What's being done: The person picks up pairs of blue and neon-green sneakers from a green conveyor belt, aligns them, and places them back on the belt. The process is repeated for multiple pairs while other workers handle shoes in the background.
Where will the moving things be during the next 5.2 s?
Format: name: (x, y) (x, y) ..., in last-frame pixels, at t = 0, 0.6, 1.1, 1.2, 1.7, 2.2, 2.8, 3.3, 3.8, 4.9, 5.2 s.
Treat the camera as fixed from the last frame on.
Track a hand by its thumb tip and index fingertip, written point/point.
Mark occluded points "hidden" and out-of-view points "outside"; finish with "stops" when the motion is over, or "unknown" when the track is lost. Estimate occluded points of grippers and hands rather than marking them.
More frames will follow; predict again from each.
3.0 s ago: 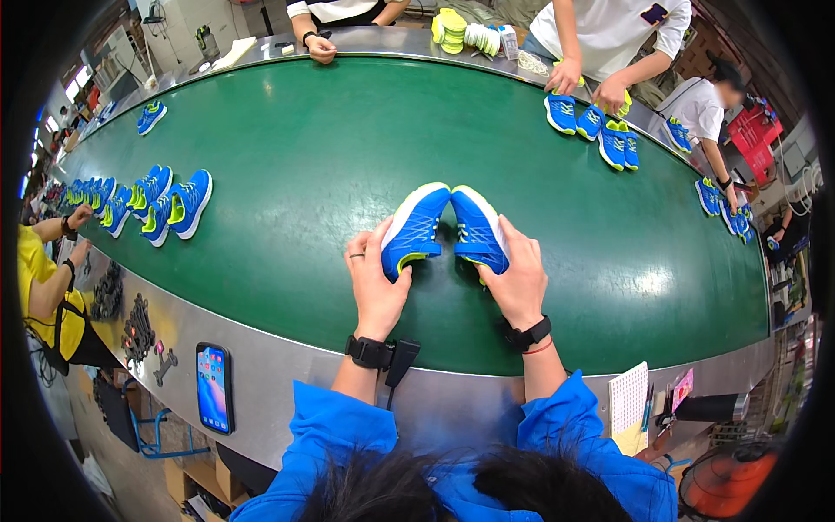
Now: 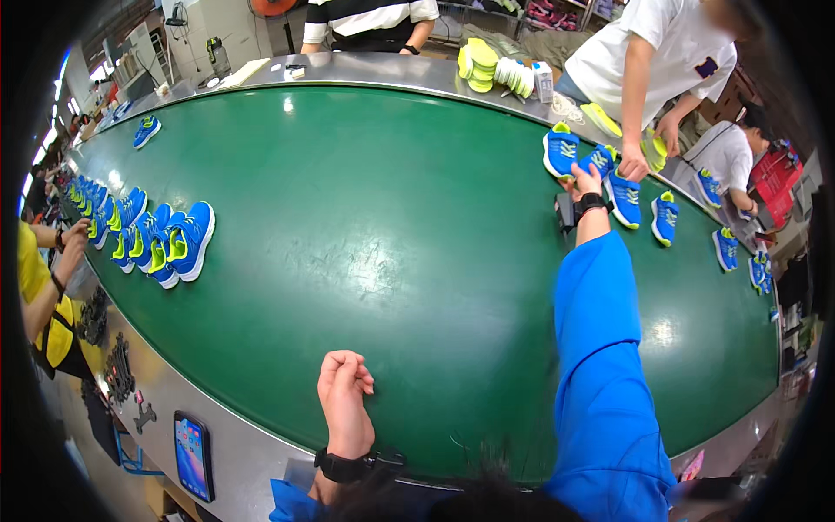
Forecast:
blue and neon-green sneaker: (595, 166) (462, 269) (437, 319) (432, 317) (419, 307) (435, 319) (419, 318) (418, 314) (437, 328) (449, 332) (451, 327)
blue and neon-green sneaker: (561, 151) (472, 348) (459, 372) (462, 362) (483, 340) (502, 338) (504, 333) (502, 321) (495, 317) (464, 385) (464, 385)
left hand: (345, 357)/(351, 362) (355, 342)/(360, 345) (389, 320)/(387, 298) (407, 331)/(400, 308) (390, 345)/(405, 322) (414, 371)/(411, 313) (402, 358)/(387, 322) (415, 353)/(378, 314) (420, 349)/(412, 334) (417, 377)/(388, 355) (411, 375)/(384, 353)
right hand: (561, 164)/(581, 163) (526, 320)/(510, 289) (475, 385)/(482, 371) (468, 373)/(482, 349) (500, 357)/(484, 339) (520, 354)/(504, 331) (506, 361)/(531, 318) (507, 351)/(536, 314) (532, 353)/(514, 333) (502, 287)/(510, 289) (511, 261)/(519, 266)

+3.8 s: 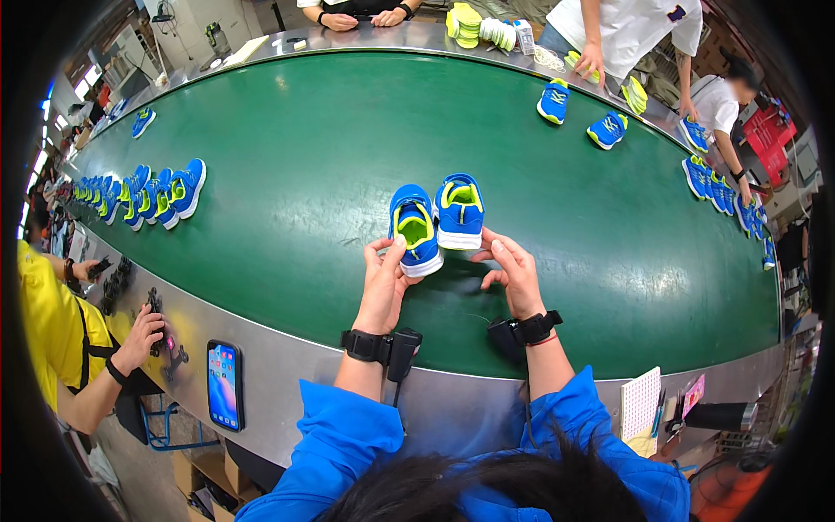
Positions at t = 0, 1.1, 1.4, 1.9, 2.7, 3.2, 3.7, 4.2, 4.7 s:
blue and neon-green sneaker: (414, 231) (419, 224) (421, 222) (386, 222) (367, 216) (363, 214) (231, 167) (218, 179) (218, 179)
blue and neon-green sneaker: (459, 213) (432, 259) (432, 259) (432, 259) (388, 226) (386, 219) (242, 196) (226, 203) (226, 203)
left hand: (397, 238)/(393, 237) (395, 261)/(369, 238) (390, 260)/(366, 237) (366, 249)/(355, 247) (349, 241)/(340, 239) (349, 241)/(343, 240) (341, 252)/(339, 252) (354, 249)/(358, 252) (368, 262)/(372, 264)
right hand: (494, 242)/(480, 232) (452, 173)/(458, 173) (459, 156)/(468, 162) (465, 223)/(479, 202) (378, 259)/(368, 235) (370, 249)/(370, 237) (219, 184)/(233, 158) (467, 140)/(470, 130) (533, 133)/(553, 133)

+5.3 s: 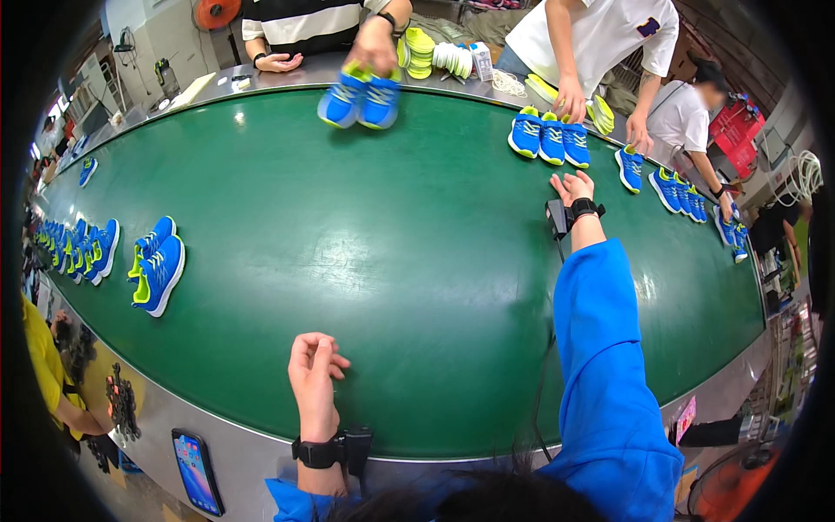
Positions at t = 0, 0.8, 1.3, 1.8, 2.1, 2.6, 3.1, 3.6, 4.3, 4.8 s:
blue and neon-green sneaker: (552, 138) (530, 162) (433, 347) (410, 328) (416, 322) (422, 308) (423, 310) (424, 308) (412, 308) (377, 281)
blue and neon-green sneaker: (526, 133) (500, 180) (473, 475) (464, 394) (479, 342) (503, 326) (495, 316) (491, 306) (460, 322) (382, 315)
left hand: (322, 337)/(328, 342) (339, 334)/(344, 339) (387, 327)/(383, 303) (400, 350)/(388, 310) (417, 349)/(412, 314) (415, 346)/(391, 294) (418, 344)/(395, 303) (416, 329)/(390, 309) (372, 327)/(370, 322) (334, 338)/(340, 334)
right hand: (562, 174)/(577, 168) (515, 194)/(526, 179) (493, 323)/(482, 298) (480, 365)/(483, 340) (489, 324)/(473, 305) (497, 335)/(510, 283) (487, 338)/(514, 295) (503, 326)/(511, 296) (485, 355)/(500, 318) (374, 332)/(386, 296)

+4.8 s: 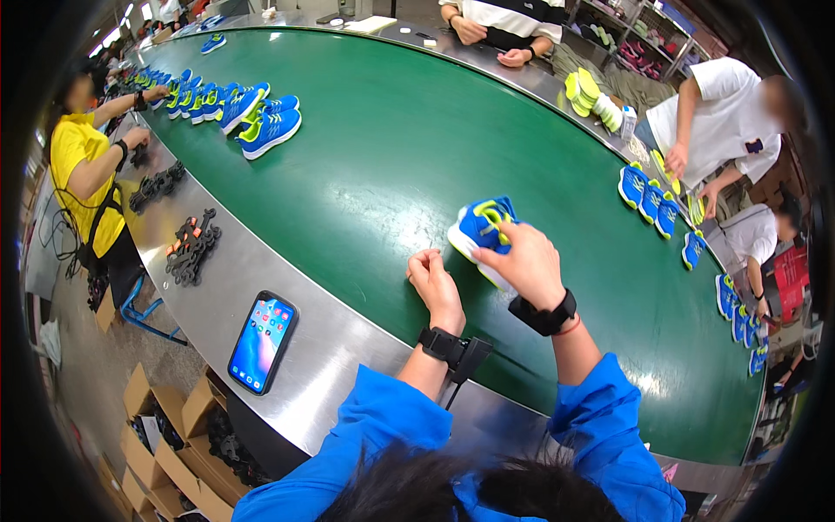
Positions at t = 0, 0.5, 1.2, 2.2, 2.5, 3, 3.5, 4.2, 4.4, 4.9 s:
blue and neon-green sneaker: (491, 222) (322, 131) stops
blue and neon-green sneaker: (484, 248) (350, 146) stops
blue and neon-green sneaker: (650, 201) (650, 201) (650, 201) (571, 224) (537, 292) (528, 284) (549, 286) (554, 269) (541, 276) (554, 269)
blue and neon-green sneaker: (631, 185) (631, 185) (631, 185) (560, 266) (570, 334) (572, 307) (580, 302) (595, 287) (584, 293) (582, 280)
left hand: (431, 252)/(435, 253) (436, 252)/(444, 253) (481, 267)/(483, 273) (478, 264)/(476, 269) (511, 277)/(503, 265) (512, 301)/(506, 273) (525, 309)/(533, 288) (520, 298)/(526, 251) (517, 304)/(513, 255) (534, 283)/(522, 266)
right hand: (479, 252)/(496, 232) (369, 179)/(373, 143) (625, 227)/(632, 225) (598, 266)/(598, 239) (578, 290)/(585, 259) (576, 331)/(575, 319) (579, 323)/(566, 307) (581, 321)/(609, 292) (573, 320)/(603, 294) (596, 311)/(589, 291)

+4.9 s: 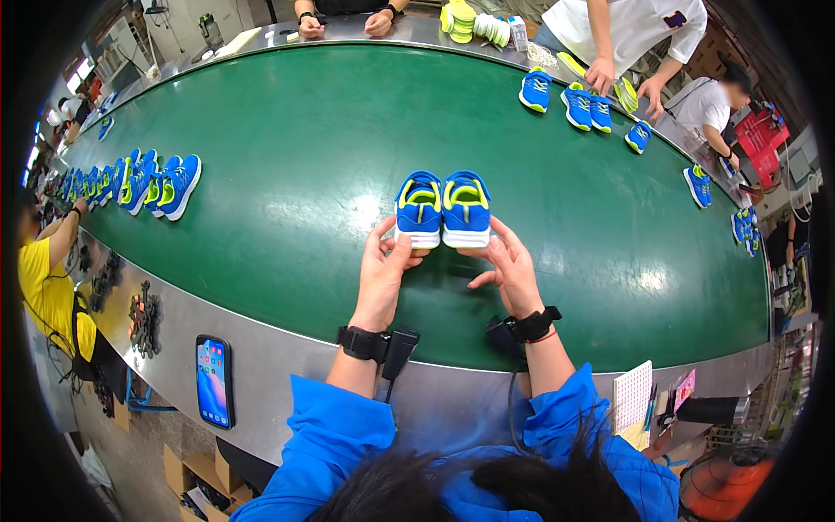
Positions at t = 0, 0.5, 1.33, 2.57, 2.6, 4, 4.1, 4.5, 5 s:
blue and neon-green sneaker: (419, 210) (410, 225) (396, 221) (373, 216) (370, 216) (413, 434) (412, 433) (412, 429) (412, 426)
blue and neon-green sneaker: (466, 209) (431, 232) (431, 232) (431, 232) (431, 232) (457, 460) stops
small white cleaning pad: hidden hidden hidden hidden hidden (469, 387) (453, 384) stops
left hand: (404, 233)/(398, 218) (404, 248)/(380, 227) (392, 258)/(379, 231) (367, 256)/(354, 226) (364, 254)/(351, 223) (449, 500)/(434, 478) (450, 499)/(435, 478) (450, 498)/(440, 476) (452, 496)/(442, 475)
right hand: (492, 237)/(486, 216) (487, 242)/(485, 234) (412, 181)/(418, 178) (400, 177)/(401, 172) (402, 178)/(402, 172) (472, 387)/(482, 372) (453, 386)/(469, 368) (444, 388)/(458, 375) (442, 388)/(455, 377)

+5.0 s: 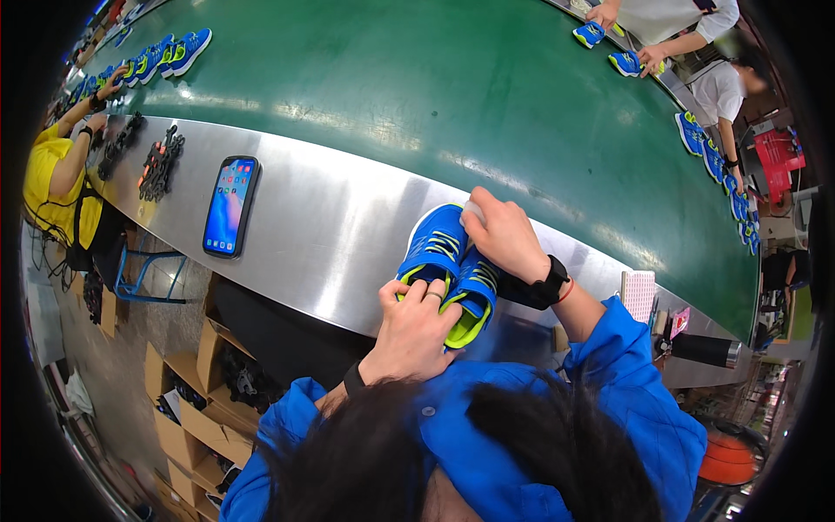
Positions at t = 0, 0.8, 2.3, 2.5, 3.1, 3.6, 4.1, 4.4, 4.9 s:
blue and neon-green sneaker: (432, 252) (433, 254) (435, 251) (431, 252) (433, 250) (269, 65) (264, 72) stops
blue and neon-green sneaker: (470, 298) (467, 299) (469, 298) (466, 298) (471, 291) (307, 61) stops
small white cleaning pad: (472, 211) (470, 214) (475, 220) (471, 224) (534, 231) (620, 293) (609, 299) (605, 308) (623, 300)
left hand: (459, 350)/(454, 317) (457, 347)/(455, 315) (457, 346)/(452, 315) (453, 343)/(452, 314) (458, 346)/(448, 317) (282, 90)/(262, 65) (460, 154)/(456, 130) (447, 124)/(449, 130) (435, 124)/(436, 130)
right hand: (466, 217)/(477, 212) (468, 210)/(474, 205) (469, 214)/(479, 212) (467, 218)/(478, 218) (529, 217)/(528, 232) (613, 289)/(617, 286) (610, 294)/(616, 293) (606, 302)/(616, 309) (628, 214)/(626, 223)

